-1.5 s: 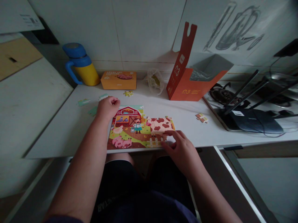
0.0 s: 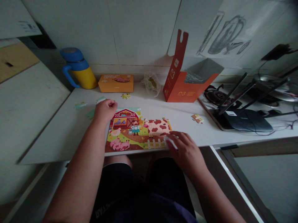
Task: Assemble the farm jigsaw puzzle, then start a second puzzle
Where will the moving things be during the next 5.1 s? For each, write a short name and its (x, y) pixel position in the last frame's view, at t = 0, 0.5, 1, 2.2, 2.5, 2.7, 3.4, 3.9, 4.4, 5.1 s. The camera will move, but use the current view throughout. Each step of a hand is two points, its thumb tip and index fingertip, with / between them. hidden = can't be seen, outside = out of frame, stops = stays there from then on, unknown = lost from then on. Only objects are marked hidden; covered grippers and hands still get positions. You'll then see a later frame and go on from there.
brown fence corner puzzle piece: (197, 118) (198, 117) (187, 130) (170, 141) stops
left hand: (116, 104)/(116, 106) (116, 104)/(116, 106) (116, 104)/(116, 105) (117, 105)/(116, 106) (116, 103)/(116, 105) (106, 97)/(107, 98) (92, 123)/(92, 116) (101, 121)/(97, 116) (101, 115)/(98, 108) (97, 115)/(100, 110)
right hand: (169, 142)/(165, 135) (195, 117)/(201, 113) (186, 128)/(189, 127) (169, 138)/(171, 138) (170, 138)/(170, 138) (173, 134)/(174, 136) (184, 123)/(184, 127) stops

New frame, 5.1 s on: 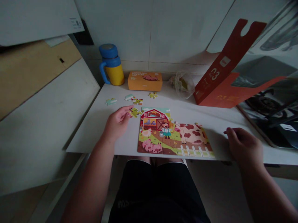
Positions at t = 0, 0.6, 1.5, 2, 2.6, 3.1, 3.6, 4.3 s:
green grass puzzle piece: (135, 112) (181, 114) (188, 117) (186, 117) (185, 119) stops
left hand: (132, 113)/(133, 108) (173, 117)/(175, 108) (158, 106)/(156, 106) (158, 107)/(157, 107) (159, 107)/(157, 107) (155, 105)/(154, 105) (130, 97)/(124, 98) (127, 112)/(120, 110)
right hand: (227, 130)/(225, 135) (195, 121)/(191, 114) (187, 118)/(186, 118) (187, 120)/(183, 116) (193, 107)/(189, 111) (193, 106)/(191, 111) stops

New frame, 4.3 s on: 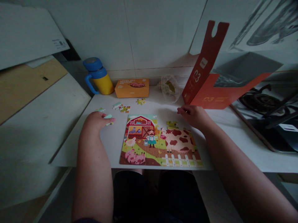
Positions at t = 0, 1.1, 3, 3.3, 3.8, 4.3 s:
plain teal sky puzzle piece: (109, 120) (124, 119) (139, 125) stops
teal cloud puzzle piece: (101, 110) (101, 110) (103, 112) (114, 108) (151, 113) (160, 110)
left hand: (114, 121)/(106, 120) (127, 123)/(127, 119) (108, 115)/(103, 114) (116, 109)/(113, 106) (149, 116)/(143, 111) (136, 111)/(135, 111)
right hand: (179, 110)/(180, 115) (174, 115)/(177, 120) (173, 116)/(176, 121) (173, 116)/(176, 121) (154, 118)/(156, 116) (160, 113)/(161, 110)

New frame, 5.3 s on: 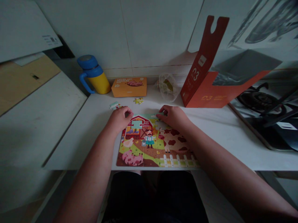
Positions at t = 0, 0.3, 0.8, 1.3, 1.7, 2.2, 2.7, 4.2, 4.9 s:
teal corner puzzle piece: (114, 105) (115, 106) (116, 106) (114, 107) (113, 105) (148, 124) (148, 128) (148, 137) (148, 137)
green sheep puzzle piece: (122, 109) (122, 109) (122, 109) (122, 109) (122, 109) (122, 109) (124, 109) (137, 113) (138, 111)
left hand: (132, 114)/(132, 115) (118, 107)/(119, 107) (114, 111)/(115, 105) (115, 110)/(114, 106) (114, 109)/(111, 104) (146, 123)/(143, 121) (124, 113)/(121, 107) (137, 122)/(138, 118) (140, 126)/(136, 120)
right hand: (158, 116)/(161, 114) (156, 116)/(161, 114) (158, 116)/(161, 114) (159, 113)/(162, 114) (162, 109)/(165, 111) (151, 127)/(149, 121) (150, 128)/(148, 125) (151, 133)/(150, 132) (149, 126)/(149, 123)

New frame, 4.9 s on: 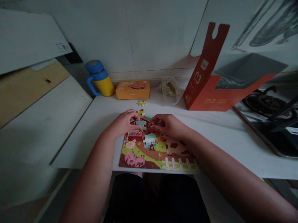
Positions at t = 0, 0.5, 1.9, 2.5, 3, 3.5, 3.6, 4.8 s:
plain teal sky puzzle piece: (142, 125) (154, 114) (171, 118) (167, 118) stops
green sheep puzzle piece: (141, 113) (143, 108) (141, 114) (142, 113) (143, 113) (147, 115) (149, 116) (182, 126)
left hand: (142, 127)/(138, 122) (146, 116)/(143, 116) (143, 118)/(141, 121) (141, 117)/(142, 117) (142, 117)/(141, 111) (144, 117)/(145, 112) (145, 119)/(147, 113) (145, 120)/(145, 120)
right hand: (152, 128)/(151, 125) (161, 115)/(162, 117) (172, 118)/(176, 117) (173, 119)/(173, 117) (169, 121)/(168, 117) (166, 115)/(165, 115) (164, 115)/(163, 115) (183, 128)/(186, 126)

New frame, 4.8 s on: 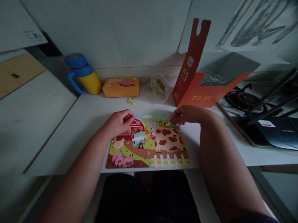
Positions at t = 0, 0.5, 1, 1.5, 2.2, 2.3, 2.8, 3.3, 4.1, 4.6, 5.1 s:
teal corner puzzle piece: (139, 138) (140, 136) (140, 137) (143, 133) (172, 115) stops
yellow-green puzzle piece: (131, 101) (131, 101) (131, 101) (131, 101) (131, 101) (131, 101) (131, 101) (131, 101) (131, 101) (130, 100) (146, 105)
left hand: (134, 119)/(134, 119) (141, 142)/(140, 130) (139, 144)/(140, 134) (143, 136)/(141, 130) (138, 123)/(137, 123) (138, 123)/(137, 124) (138, 124)/(137, 125) (138, 124)/(137, 125) (131, 110)/(130, 106) (131, 106)/(128, 102) (142, 107)/(140, 102)
right hand: (172, 125)/(175, 123) (172, 125)/(176, 121) (175, 129)/(175, 122) (155, 124)/(157, 121) (173, 115)/(171, 113) (173, 115)/(171, 113) (172, 115)/(171, 114) (172, 117)/(170, 114) (171, 118)/(171, 115) (171, 118)/(170, 115) (165, 111)/(165, 112)

